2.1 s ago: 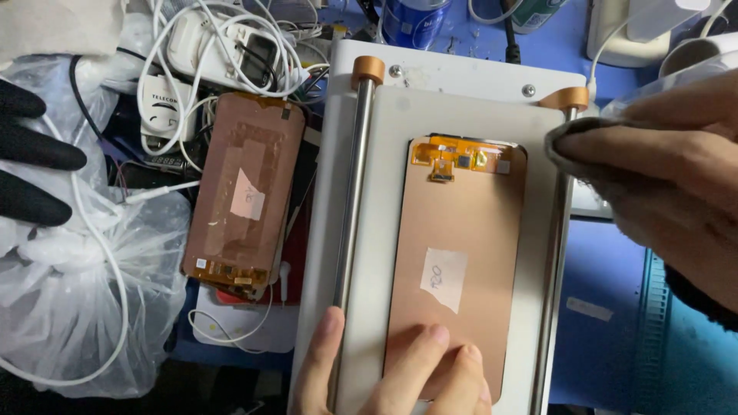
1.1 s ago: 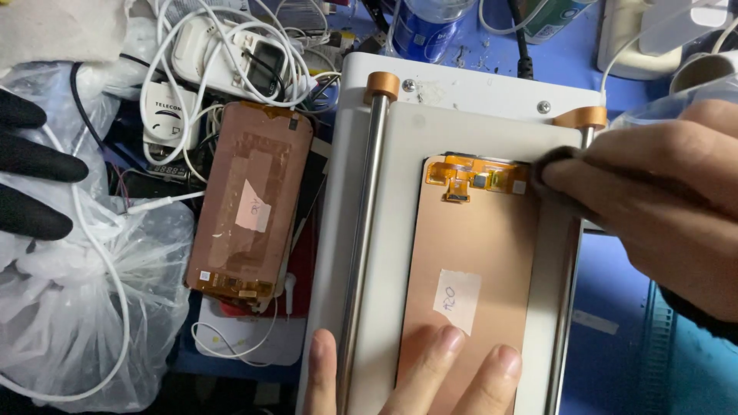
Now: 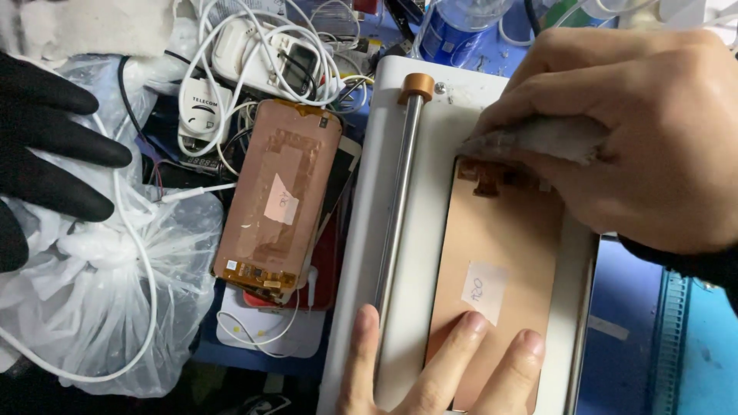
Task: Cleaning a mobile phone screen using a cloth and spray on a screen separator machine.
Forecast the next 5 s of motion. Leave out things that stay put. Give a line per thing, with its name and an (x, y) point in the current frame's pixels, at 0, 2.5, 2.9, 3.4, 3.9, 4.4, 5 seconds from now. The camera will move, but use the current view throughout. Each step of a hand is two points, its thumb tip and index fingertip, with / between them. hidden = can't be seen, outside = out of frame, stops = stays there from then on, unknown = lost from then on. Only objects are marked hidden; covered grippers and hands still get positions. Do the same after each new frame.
gray cleaning cloth: (542, 141) (658, 275) (631, 292) (574, 406) (561, 387) (567, 374) (555, 383)
left hand: (531, 386)/(529, 355) outside outside outside outside outside outside
right hand: (523, 148)/(501, 118) (646, 269)/(636, 260) (636, 295)/(620, 285) outside outside outside outside

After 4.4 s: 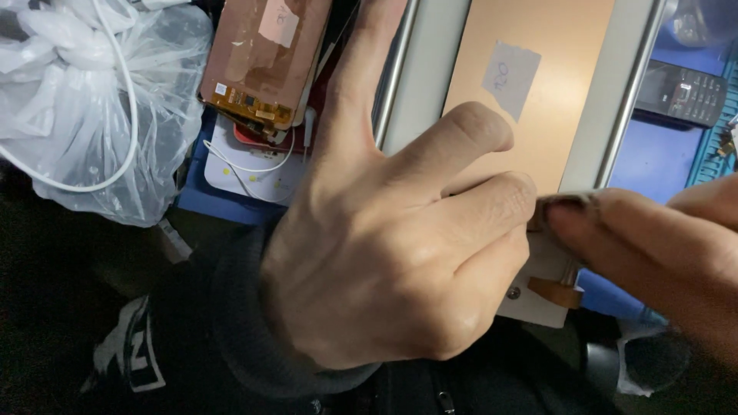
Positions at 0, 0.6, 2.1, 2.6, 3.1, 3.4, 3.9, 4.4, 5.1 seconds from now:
gray cleaning cloth: (567, 207) (553, 217) outside outside outside outside outside outside outside
clear spray bottle: (703, 23) (703, 23) (703, 23) (703, 23) outside outside outside outside outside
left hand: (465, 229)/(463, 221) (474, 230)/(465, 226) outside outside outside outside outside outside outside
right hand: (586, 275)/(537, 252) (591, 257)/(550, 239) unknown

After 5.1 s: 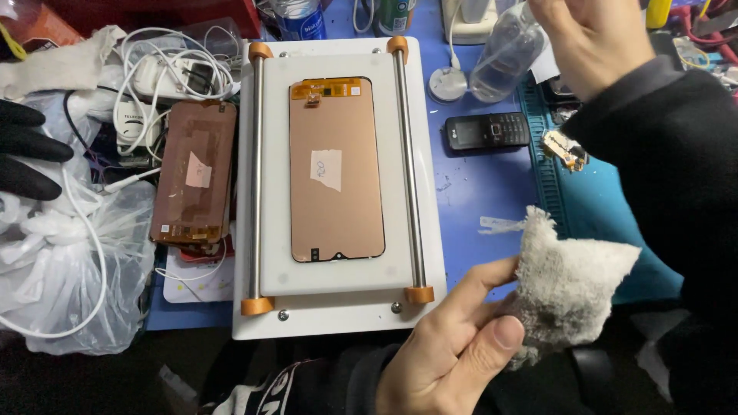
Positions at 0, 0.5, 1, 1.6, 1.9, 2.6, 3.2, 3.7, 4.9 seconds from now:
gray cleaning cloth: (565, 288) (538, 335) (474, 340) (501, 354) (590, 365) (516, 305) (468, 266) (488, 263) (494, 261)
clear spray bottle: (510, 52) (482, 82) stops
left hand: (516, 315)/(549, 263) (528, 360)/(503, 276) (461, 372)/(459, 348) (424, 308)/(409, 257) (498, 402)/(517, 344) (324, 324)/(335, 292) (328, 289)/(311, 264) (323, 289)/(316, 278) (327, 269)/(312, 281)

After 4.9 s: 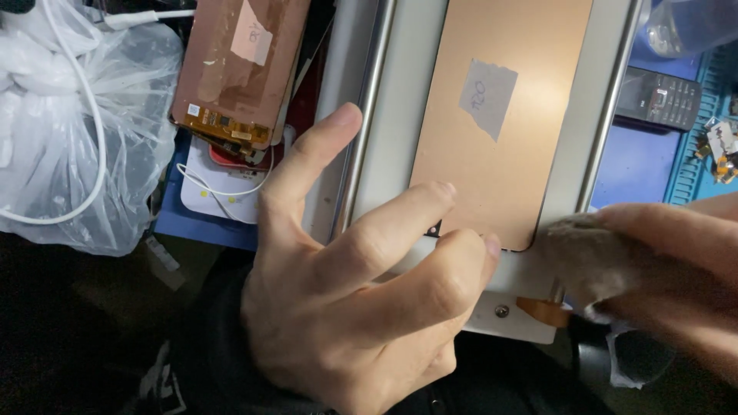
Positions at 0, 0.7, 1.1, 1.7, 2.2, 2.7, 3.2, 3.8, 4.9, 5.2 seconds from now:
gray cleaning cloth: (609, 263) (569, 267) (614, 242) (635, 106) outside (645, 70) (583, 299) (594, 271) (595, 273) (523, 259)
left hand: (479, 266)/(460, 283) (476, 289)/(478, 291) (487, 295)/(496, 264) (473, 297)/(495, 275) (507, 287)/(509, 275) (460, 261)/(442, 201) (412, 240)/(430, 161) (358, 247)/(419, 183) (354, 224)/(421, 178) (372, 235)/(414, 195)
right hand: (613, 297)/(592, 220) (613, 272)/(580, 205) (613, 252)/(597, 191) (648, 155)/(613, 108) (634, 35)/outside (661, 90)/(642, 75) (621, 312)/(598, 228) (566, 290)/(572, 258) (577, 291)/(588, 283) (519, 290)/(512, 253)

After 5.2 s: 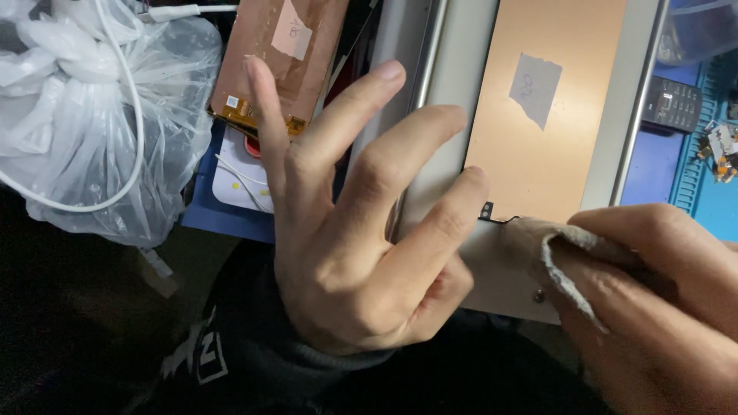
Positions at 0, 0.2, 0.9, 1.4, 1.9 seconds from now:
gray cleaning cloth: (559, 256) (584, 258) (605, 280) (592, 263) (518, 254)
left hand: (422, 227)/(470, 188) (426, 230)/(469, 189) (440, 235)/(470, 190) (432, 233)/(467, 190) (433, 230)/(458, 191)
right hand: (554, 286)/(549, 250) (554, 283)/(534, 243) (581, 294)/(583, 266) (571, 275)/(577, 262) (535, 306)/(517, 267)

